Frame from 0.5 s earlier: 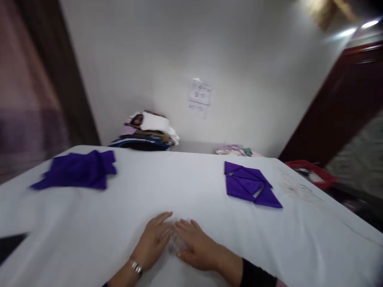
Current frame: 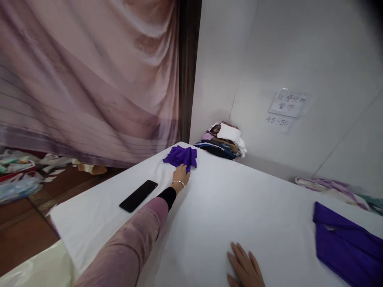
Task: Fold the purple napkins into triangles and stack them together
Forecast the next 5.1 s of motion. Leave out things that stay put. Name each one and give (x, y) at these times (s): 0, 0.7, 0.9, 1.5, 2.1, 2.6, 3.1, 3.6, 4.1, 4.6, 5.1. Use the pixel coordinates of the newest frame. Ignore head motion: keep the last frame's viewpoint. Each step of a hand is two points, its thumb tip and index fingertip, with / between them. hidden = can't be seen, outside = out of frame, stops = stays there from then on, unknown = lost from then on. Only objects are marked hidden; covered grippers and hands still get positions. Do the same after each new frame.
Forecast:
purple cloth napkin: (186, 158) (192, 155) (217, 190) (216, 238) (227, 229) (234, 234) (232, 234) (231, 242) (231, 215) (236, 242) (234, 252)
left hand: (189, 172)/(186, 166) (202, 159)/(199, 160) (233, 206)/(230, 204) outside/(242, 262) (228, 213)/(228, 200) outside/(257, 285) outside (230, 238)/(234, 236) (193, 199)/(195, 193) (191, 202)/(190, 197) (184, 228)/(199, 219)
right hand: (230, 274)/(224, 252) (230, 276)/(227, 245) (237, 260)/(251, 230) (245, 273)/(241, 267) (279, 261)/(271, 252) (279, 270)/(274, 254) unknown

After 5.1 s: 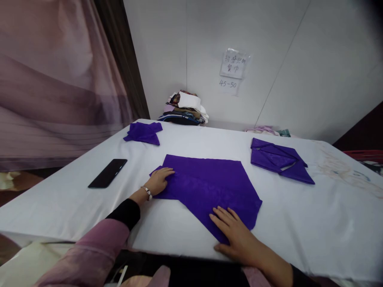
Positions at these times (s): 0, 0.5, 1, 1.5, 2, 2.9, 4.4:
purple cloth napkin: (208, 187) (204, 190) (200, 192) (206, 167) (208, 130) (201, 191) (202, 180)
left hand: (164, 182)/(175, 172) (160, 196)/(173, 181) (179, 253)/(194, 224) (155, 143)/(163, 139) (107, 120)/(118, 109) (149, 182)/(151, 182) (166, 157)/(163, 160)
right hand: (219, 250)/(209, 216) (257, 223)/(243, 216) (264, 191)/(254, 188) (256, 147)/(253, 146) (326, 145)/(322, 133) (264, 188)/(261, 184) (240, 162)/(240, 160)

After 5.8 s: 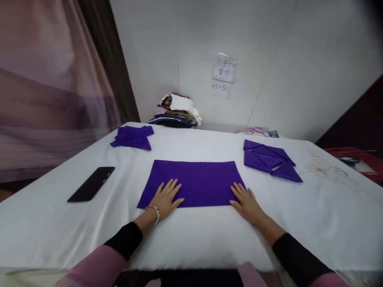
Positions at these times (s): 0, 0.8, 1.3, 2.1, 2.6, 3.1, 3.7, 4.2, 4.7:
left hand: (183, 198)/(182, 185) (192, 198)/(190, 185) (177, 172)/(173, 164) (176, 169)/(168, 161) (160, 189)/(155, 178) (191, 193)/(191, 181) (151, 190)/(151, 181) (180, 170)/(172, 162) (169, 168)/(164, 161)
right hand: (230, 201)/(230, 187) (215, 187)/(217, 176) (198, 181)/(201, 169) (213, 173)/(217, 163) (232, 190)/(230, 182) (191, 194)/(193, 180) (235, 190)/(238, 178) (207, 172)/(210, 164) (226, 168)/(231, 162)

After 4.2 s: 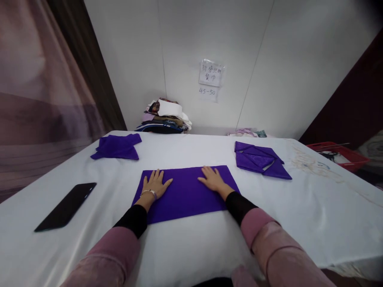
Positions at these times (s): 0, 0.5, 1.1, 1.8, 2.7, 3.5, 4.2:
purple cloth napkin: (184, 191) (184, 191) (184, 191) (184, 191) (190, 194) (193, 204) (198, 199)
left hand: (171, 179)/(163, 172) (159, 178)/(153, 171) (159, 178)/(153, 171) (175, 200)/(170, 185) (137, 221)/(151, 210) (135, 242)/(154, 232) (144, 210)/(152, 205)
right hand: (199, 179)/(202, 170) (219, 173)/(223, 166) (203, 175)/(206, 167) (193, 205)/(195, 187) (235, 207)/(221, 198) (211, 218)/(198, 213) (176, 232)/(173, 205)

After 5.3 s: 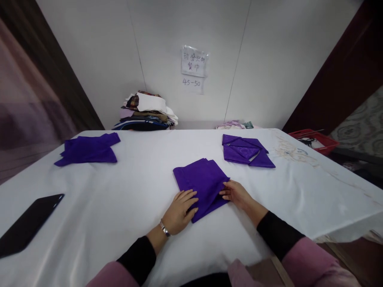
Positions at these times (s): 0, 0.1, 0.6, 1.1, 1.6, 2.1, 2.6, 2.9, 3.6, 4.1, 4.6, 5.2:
left hand: (196, 209)/(200, 201) (195, 209)/(199, 201) (196, 211)/(199, 204) (185, 179)/(185, 173) (180, 171)/(181, 166) (178, 173)/(180, 168) (183, 172)/(183, 167) (198, 191)/(199, 177) (201, 192)/(198, 179) (201, 191)/(197, 178) (214, 212)/(209, 190) unknown
right hand: (223, 183)/(224, 184) (226, 185)/(227, 184) (237, 191)/(239, 193) (236, 191)/(238, 194) (235, 191)/(237, 193) (234, 192)/(235, 192) (231, 191)/(230, 191) (196, 191)/(193, 179) (202, 186)/(202, 172) (209, 199)/(209, 181) (204, 204)/(203, 187) (227, 187)/(228, 176)

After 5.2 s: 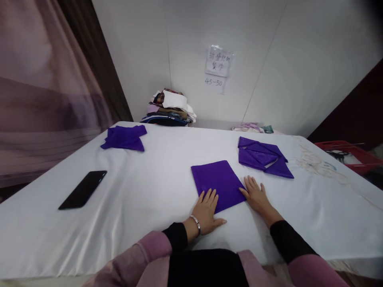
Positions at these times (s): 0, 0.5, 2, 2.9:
right hand: (239, 188)/(241, 177) (193, 189)/(187, 179) (190, 170)/(190, 160) (227, 168)/(225, 162)

